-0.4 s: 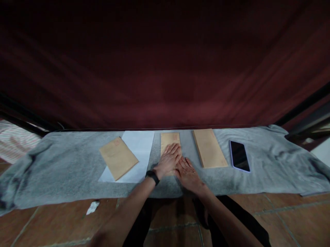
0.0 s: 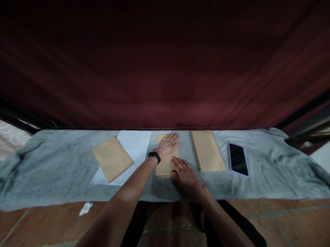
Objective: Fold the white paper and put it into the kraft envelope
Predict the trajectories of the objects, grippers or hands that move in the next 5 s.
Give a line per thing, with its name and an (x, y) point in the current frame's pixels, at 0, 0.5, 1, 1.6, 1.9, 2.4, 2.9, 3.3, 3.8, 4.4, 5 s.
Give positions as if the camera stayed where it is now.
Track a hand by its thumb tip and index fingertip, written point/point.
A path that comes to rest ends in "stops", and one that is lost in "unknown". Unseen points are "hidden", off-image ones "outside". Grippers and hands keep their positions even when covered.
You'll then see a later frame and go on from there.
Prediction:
left hand: (177, 144)/(179, 137) (176, 164)/(178, 155) (174, 190)/(176, 175) (164, 190)/(166, 174) (173, 166)/(176, 157) (177, 151)/(178, 143) (175, 180)/(175, 166) (170, 177)/(174, 170) (170, 174)/(172, 174) (167, 178)/(174, 172) (167, 180)/(172, 173)
right hand: (174, 172)/(171, 162) (181, 168)/(173, 168) (172, 176)/(169, 165) (176, 178)/(173, 165) (170, 184)/(170, 169) (175, 180)/(170, 170) (183, 168)/(179, 166) (181, 164)/(182, 170) (178, 169)/(177, 168) (178, 172)/(175, 174) (174, 176)/(169, 170)

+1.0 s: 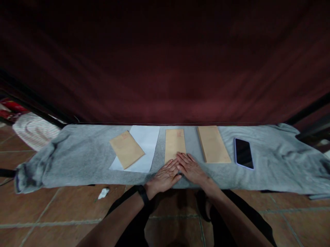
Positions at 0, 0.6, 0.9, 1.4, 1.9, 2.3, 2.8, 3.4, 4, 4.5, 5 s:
left hand: (181, 177)/(182, 165) (172, 176)/(173, 164) (179, 157)/(183, 149) (184, 144)/(185, 137) (182, 169)/(182, 157) (177, 166)/(181, 161) (178, 164)/(179, 163) (174, 167)/(180, 163) (174, 169)/(179, 163) (173, 174)/(173, 160) (180, 158)/(181, 149)
right hand: (179, 165)/(176, 156) (182, 167)/(180, 155) (177, 172)/(177, 160) (181, 168)/(177, 160) (189, 159)/(185, 157) (187, 155)/(188, 161) (184, 159)/(183, 159) (185, 162)/(182, 164) (181, 165)/(176, 160) (177, 176)/(178, 161) (178, 175)/(181, 161)

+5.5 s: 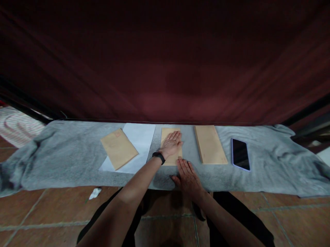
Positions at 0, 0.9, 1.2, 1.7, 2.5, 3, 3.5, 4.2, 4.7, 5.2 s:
left hand: (182, 143)/(181, 135) (166, 165)/(164, 153) (166, 161)/(159, 148) (176, 153)/(178, 144) (177, 147)/(179, 139) (179, 149)/(182, 142) (179, 180)/(183, 166) (166, 177)/(177, 168) (171, 175)/(175, 168) (168, 173)/(173, 165)
right hand: (173, 177)/(176, 161) (174, 176)/(177, 162) (173, 171)/(175, 160) (179, 160)/(178, 162) (177, 168)/(177, 157) (182, 166)/(179, 157) (184, 168)/(182, 157) (183, 172)/(183, 161) (183, 172)/(177, 162) (180, 169)/(175, 161)

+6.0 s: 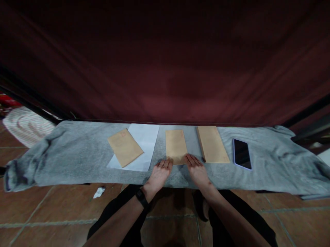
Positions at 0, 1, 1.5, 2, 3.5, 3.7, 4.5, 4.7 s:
kraft envelope: (176, 146) (198, 132) (214, 142) (213, 144) (212, 137) (212, 142) (211, 141) (209, 141)
left hand: (166, 168)/(173, 162) (163, 147)/(164, 143) (171, 153)/(174, 150) (170, 157)/(174, 154) (179, 162)/(183, 161) (183, 164)/(188, 163) unknown
right hand: (190, 166)/(184, 158) (207, 148)/(204, 146) (216, 157)/(218, 160) (211, 160)/(213, 164) (229, 156)/(223, 150) (227, 162)/(221, 156) (219, 145)/(218, 140) (220, 147)/(221, 139)

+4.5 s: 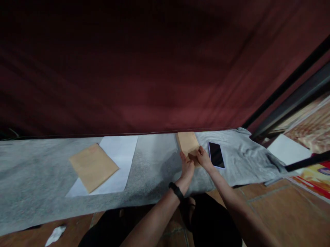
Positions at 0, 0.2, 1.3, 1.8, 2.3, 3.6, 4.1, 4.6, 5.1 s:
white paper sheet: (108, 164) (108, 164) (140, 162) (147, 162) (152, 162) (152, 159) stops
right hand: (197, 150)/(196, 145) (197, 152)/(198, 145) (152, 164)/(153, 163) unknown

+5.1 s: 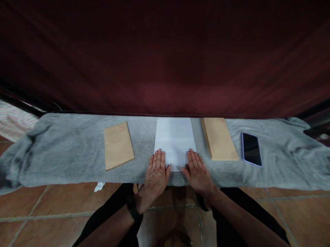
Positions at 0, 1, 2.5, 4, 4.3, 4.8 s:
white paper sheet: (175, 143) (175, 143) (175, 143) (170, 147) (171, 145) (171, 143)
left hand: (168, 166)/(164, 152) (169, 135)/(166, 127) (159, 145)/(156, 138) (150, 162)/(154, 159) (152, 156)/(155, 157) (153, 146)/(153, 150)
right hand: (182, 169)/(188, 153) (175, 135)/(177, 127) (192, 135)/(193, 131) (194, 162)/(184, 161) (192, 157)/(190, 163) (191, 149)/(190, 153)

